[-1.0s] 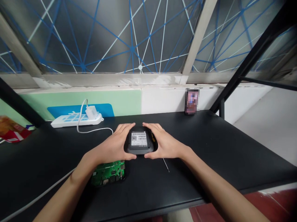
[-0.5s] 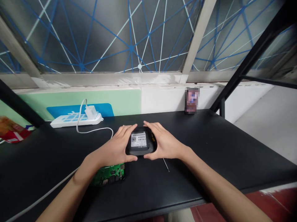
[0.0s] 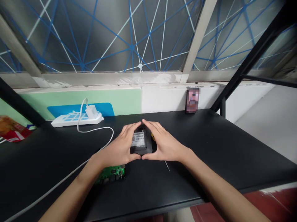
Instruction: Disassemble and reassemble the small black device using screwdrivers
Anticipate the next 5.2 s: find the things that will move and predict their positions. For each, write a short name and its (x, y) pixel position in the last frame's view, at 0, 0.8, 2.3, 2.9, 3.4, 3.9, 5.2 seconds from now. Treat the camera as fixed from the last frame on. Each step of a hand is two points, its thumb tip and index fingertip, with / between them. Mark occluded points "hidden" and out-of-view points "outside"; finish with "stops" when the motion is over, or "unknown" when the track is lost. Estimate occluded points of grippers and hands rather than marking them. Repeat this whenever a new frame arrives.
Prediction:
black device cover with metal plate: (142, 141) (142, 139) (138, 139) (139, 138) (139, 139) (141, 138) (146, 167)
left hand: (140, 155)/(143, 122) (147, 158)/(142, 121) (136, 152)/(135, 121) (136, 151)/(134, 122) (136, 154)/(136, 124) (137, 153)/(132, 121) (144, 197)/(142, 152)
right hand: (143, 161)/(142, 120) (144, 165)/(143, 119) (144, 157)/(144, 120) (145, 155)/(145, 120) (147, 157)/(145, 119) (148, 156)/(149, 115) (150, 137)/(152, 131)

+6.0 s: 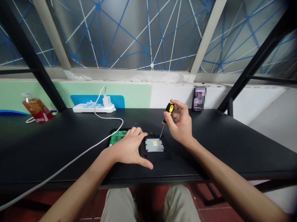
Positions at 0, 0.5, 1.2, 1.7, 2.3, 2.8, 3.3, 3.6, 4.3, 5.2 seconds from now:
right hand: (165, 113)/(170, 101) (166, 114)/(170, 102) (166, 115)/(170, 105) (169, 117)/(170, 108) (165, 118)/(171, 108) (165, 118)/(168, 109) (165, 118)/(168, 108) (165, 118)/(169, 108) (165, 117)/(169, 108) (166, 120)/(168, 111)

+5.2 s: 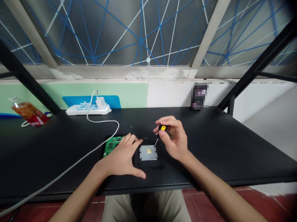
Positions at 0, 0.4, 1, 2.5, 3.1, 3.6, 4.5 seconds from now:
right hand: (160, 132)/(161, 124) (155, 132)/(161, 122) (164, 127)/(162, 119) (164, 130)/(163, 119) (156, 131)/(162, 119) (164, 129)/(165, 118) (164, 130)/(164, 119)

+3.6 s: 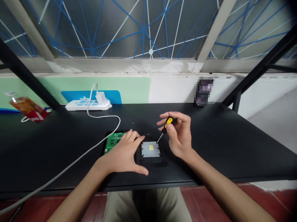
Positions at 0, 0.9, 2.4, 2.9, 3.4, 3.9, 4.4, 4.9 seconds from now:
right hand: (168, 125)/(170, 114) (169, 126)/(169, 115) (174, 125)/(170, 114) (166, 124)/(169, 114) (169, 127)/(169, 115) (177, 124)/(173, 112) (163, 125)/(168, 114) (174, 125)/(172, 115)

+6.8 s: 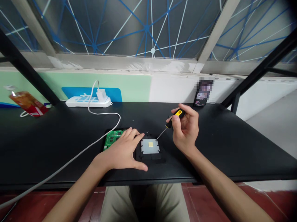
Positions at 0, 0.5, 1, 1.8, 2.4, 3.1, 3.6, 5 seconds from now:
right hand: (174, 117)/(180, 105) (172, 117)/(176, 107) (173, 118)/(176, 107) (174, 119)/(180, 107) (174, 119)/(180, 107) (173, 118)/(178, 106) (176, 119)/(177, 107) (167, 122)/(171, 111)

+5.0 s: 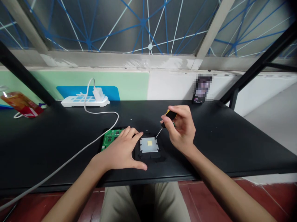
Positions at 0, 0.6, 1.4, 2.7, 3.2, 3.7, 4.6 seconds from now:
yellow and black screwdriver: (166, 122) (166, 121) (167, 121) (169, 118) (161, 113) stops
tiny screw: hidden hidden hidden (154, 134) (145, 126) (143, 124) (141, 126)
left hand: (148, 168)/(145, 133) (148, 168)/(145, 133) (148, 169)/(145, 133) (147, 168)/(143, 133) (144, 155)/(142, 130) (142, 126)/(141, 122) (139, 128)/(138, 129)
right hand: (165, 120)/(170, 108) (169, 118)/(174, 104) (171, 119)/(173, 105) (174, 115)/(180, 101) (164, 109)/(171, 101) (163, 106)/(168, 100) (164, 106)/(170, 100)

